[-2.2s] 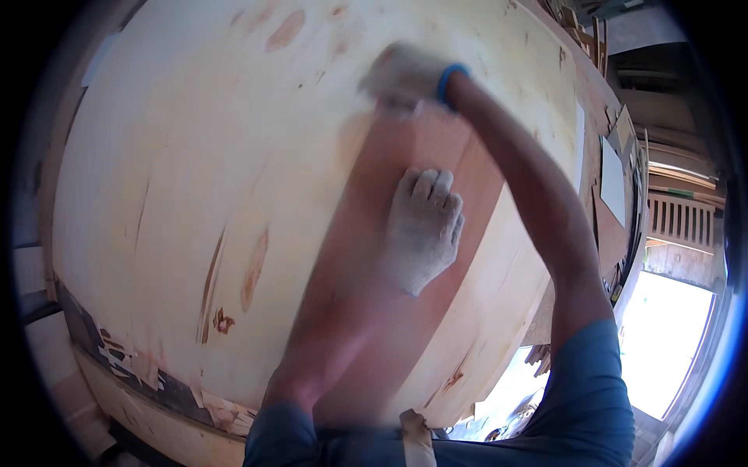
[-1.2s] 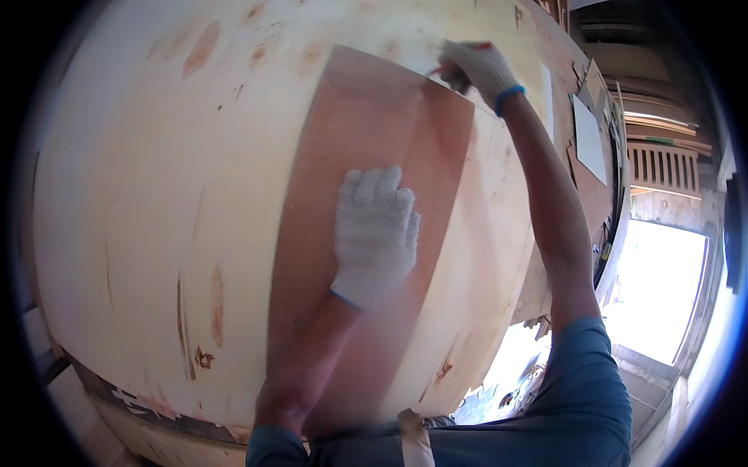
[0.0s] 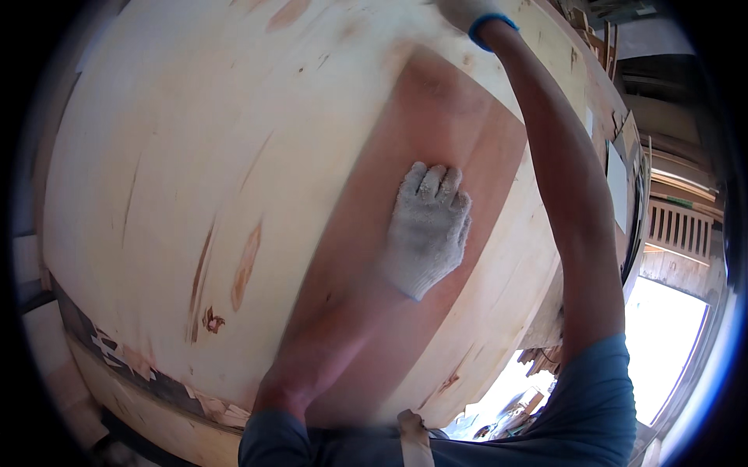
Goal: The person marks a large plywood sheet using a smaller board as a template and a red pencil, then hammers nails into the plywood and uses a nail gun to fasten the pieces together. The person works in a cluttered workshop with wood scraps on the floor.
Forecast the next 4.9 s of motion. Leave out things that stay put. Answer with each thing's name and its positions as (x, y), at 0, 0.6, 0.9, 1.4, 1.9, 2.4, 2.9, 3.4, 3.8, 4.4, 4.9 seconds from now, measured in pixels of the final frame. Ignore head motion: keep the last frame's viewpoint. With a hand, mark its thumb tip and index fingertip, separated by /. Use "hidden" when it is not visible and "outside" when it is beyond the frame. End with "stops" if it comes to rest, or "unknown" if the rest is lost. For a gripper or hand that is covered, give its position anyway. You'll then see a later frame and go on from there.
brown template board: (392, 239) (403, 246) (381, 265) (355, 289) (319, 310) (314, 317) (291, 333) (206, 288) (200, 235) (206, 275) (208, 280)
red pencil: hidden (478, 329) (423, 375) (396, 354) (326, 379) (271, 407) (257, 414) (149, 422) (186, 390) (242, 428) (239, 420)
left hand: (465, 215)/(461, 205) (464, 207)/(463, 197) (348, 193)/(340, 166) (348, 218)/(347, 189) (313, 256)/(321, 234) (222, 328)/(227, 311) (197, 308)/(216, 279) (173, 256)/(201, 254) (131, 176)/(153, 186) (149, 285)/(156, 281) (213, 55)/(224, 29)
right hand: (418, 13)/(437, 29) (499, 311)/(469, 308) (439, 358)/(419, 350) (417, 340)/(391, 343) (333, 368)/(320, 363) (277, 396)/(264, 389) (250, 404)/(239, 398) (137, 417)/(138, 398) (176, 381)/(172, 381) (241, 415)/(230, 408) (239, 412)/(228, 405)

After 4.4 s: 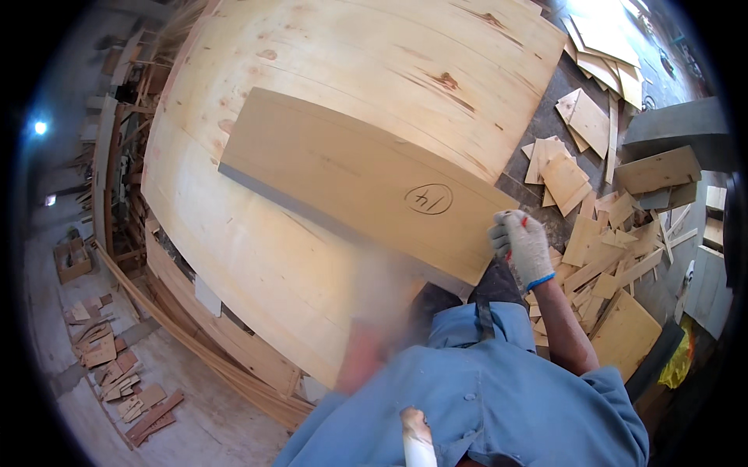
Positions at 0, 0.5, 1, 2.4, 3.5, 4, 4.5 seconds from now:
brown template board: (368, 187) (376, 191) (366, 190) (352, 169) (345, 182) (352, 189) (349, 173)
red pencil: (522, 222) (530, 236) (493, 244) (493, 234) (469, 226) (478, 232) (489, 238)
left hand: (378, 260)/(383, 259) (245, 176)/(232, 176) (222, 145)/(219, 147) (217, 134)/(216, 133) (207, 131)/(206, 133) (212, 142)/(210, 142) (215, 136)/(212, 136)
right hand: (506, 213)/(496, 221) (520, 230)/(512, 241) (483, 236)/(480, 246) (481, 225)/(486, 240) (460, 217)/(471, 234) (467, 221)/(472, 236) (480, 233)/(483, 240)

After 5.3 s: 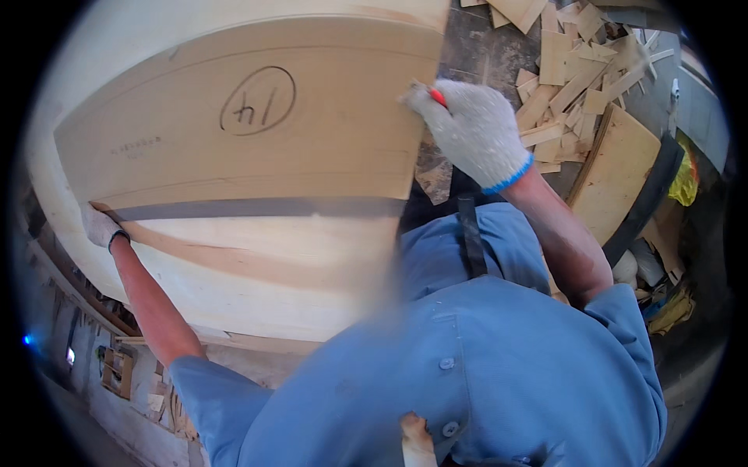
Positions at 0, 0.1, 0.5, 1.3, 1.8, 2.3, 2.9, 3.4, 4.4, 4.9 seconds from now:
brown template board: (228, 128) (233, 126) (233, 136) (207, 136) (158, 143) (166, 135) (144, 148) (164, 132) (194, 121) (179, 130)
red pencil: (436, 96) (430, 91) (413, 76) (445, 77) outside (88, 46) (53, 119) (98, 59) outside outside
left hand: (91, 202)/(94, 202) (98, 204)/(102, 200) (341, 197)/(302, 173) (399, 190)/(351, 175) (292, 178)/(231, 161) (155, 114)/(128, 133) (156, 115)/(126, 131) (149, 113)/(123, 127) (129, 122)/(116, 133) (146, 122)/(123, 134)
right hand: (414, 98)/(423, 107) (409, 95)/(420, 102) (394, 87)/(415, 97) (429, 80)/(438, 97) outside/(417, 1) (75, 53)/(90, 55) (46, 122)/(58, 120) (60, 118)/(71, 112) outside/(514, 13) outside

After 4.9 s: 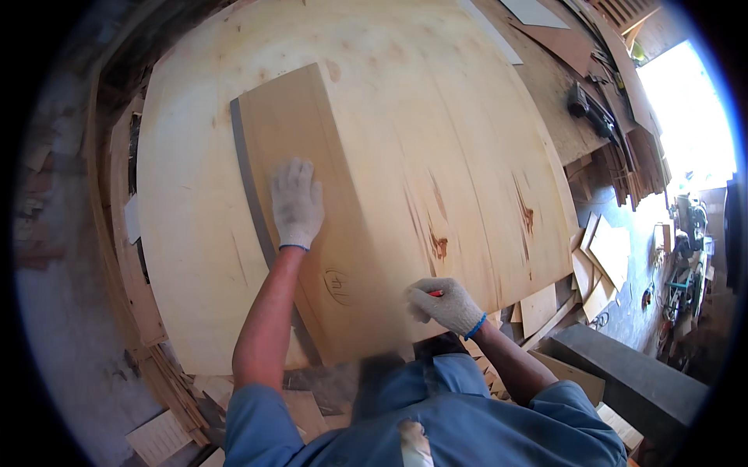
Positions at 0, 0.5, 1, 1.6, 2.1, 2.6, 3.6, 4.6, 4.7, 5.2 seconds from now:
brown template board: (312, 216) (311, 214) (311, 213) (312, 215) (314, 222) (314, 235) (319, 232) stops
red pencil: (431, 294) (431, 264) (435, 263) (430, 257) (443, 252) (488, 259) (484, 260) stops
left hand: (315, 184)/(307, 165) (315, 186)/(307, 170) (319, 184)/(310, 166) (313, 184)/(311, 173) (336, 212)/(327, 194) (393, 348)/(382, 325) (382, 343)/(386, 324) stops
right hand: (407, 308)/(404, 302) (422, 255)/(423, 267) (432, 244)/(427, 262) (426, 238)/(423, 256) (445, 233)/(437, 249) (498, 243)/(484, 253) (495, 244)/(482, 253) stops

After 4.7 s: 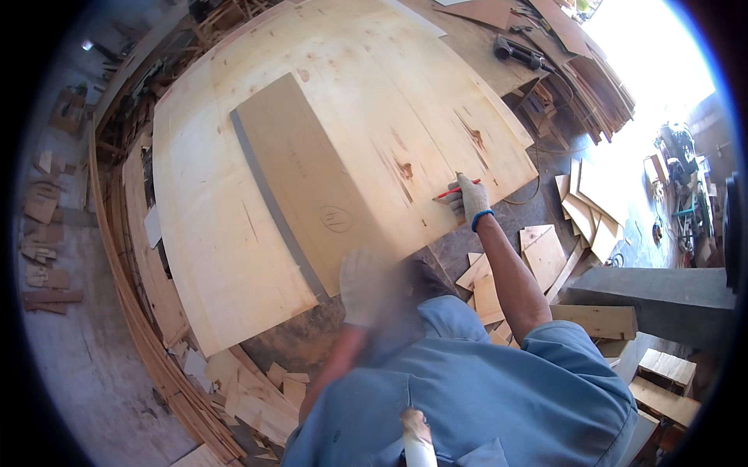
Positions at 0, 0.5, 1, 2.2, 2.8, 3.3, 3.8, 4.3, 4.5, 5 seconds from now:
brown template board: (310, 181) (309, 179) (302, 187) (312, 205) (326, 190) (319, 195) (314, 194) (311, 188) (309, 175) (303, 167)
red pencil: (457, 190) (455, 189) (450, 166) (292, 265) (283, 248) (290, 249) (284, 249) (288, 257) (266, 234) (224, 114)
left hand: (382, 276)/(380, 254) (380, 275)/(378, 254) (364, 215)/(354, 200) (317, 196)/(313, 187) (345, 186)/(339, 181) (326, 184)/(323, 184) (317, 185)/(321, 187) (318, 177)/(310, 177) (327, 181)/(315, 179) (328, 189)/(307, 179)
right hand: (460, 172)/(452, 186) (458, 172)/(451, 187) (453, 148)/(443, 161) (288, 278)/(300, 273) (276, 256)/(290, 253) (287, 261)/(300, 255) (283, 262)/(298, 256) (278, 262)/(292, 254) (268, 243)/(281, 235) (216, 121)/(226, 118)

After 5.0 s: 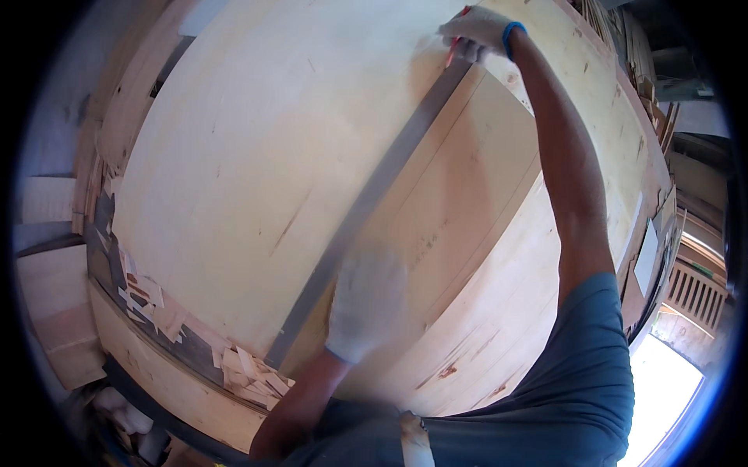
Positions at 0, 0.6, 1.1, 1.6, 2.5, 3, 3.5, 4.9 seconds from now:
brown template board: (415, 239) (411, 229) (420, 224) (413, 230) (412, 245) (407, 255) (389, 279) (399, 267)
red pencil: (456, 37) (485, 39) (577, 145) (498, 56) (469, 32) (468, 24) (314, 280) (390, 360)
left hand: (396, 298)/(399, 266) (391, 307)/(395, 272) (389, 296)/(398, 267) (389, 294)/(399, 266) (398, 295)/(399, 266) (405, 298)/(400, 269) (395, 297)/(392, 260) (343, 283)/(345, 256)
right hand: (438, 27)/(449, 43) (476, 47)/(477, 47) (570, 120)/(569, 138) (498, 40)/(488, 49) (456, 24)/(462, 42) (451, 18)/(463, 30) (313, 288)/(326, 280) (400, 350)/(399, 345)

